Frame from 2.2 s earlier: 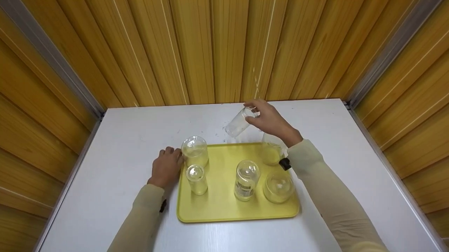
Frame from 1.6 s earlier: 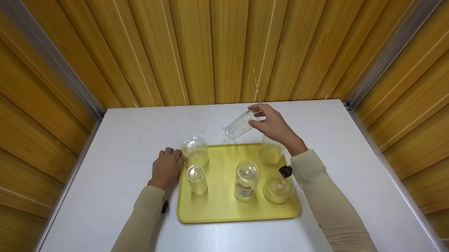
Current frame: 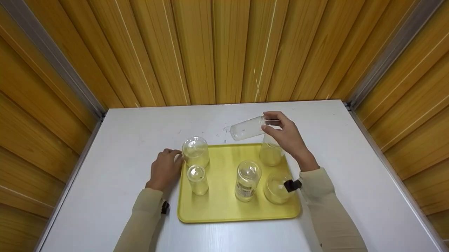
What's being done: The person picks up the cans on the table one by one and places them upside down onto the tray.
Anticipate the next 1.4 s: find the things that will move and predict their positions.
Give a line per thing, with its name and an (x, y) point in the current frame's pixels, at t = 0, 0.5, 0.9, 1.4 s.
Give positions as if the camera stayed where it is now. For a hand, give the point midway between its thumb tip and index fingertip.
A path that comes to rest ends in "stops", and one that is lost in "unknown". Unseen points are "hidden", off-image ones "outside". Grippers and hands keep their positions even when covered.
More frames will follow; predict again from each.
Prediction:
left hand: (186, 157) (183, 149) (181, 142) (188, 135)

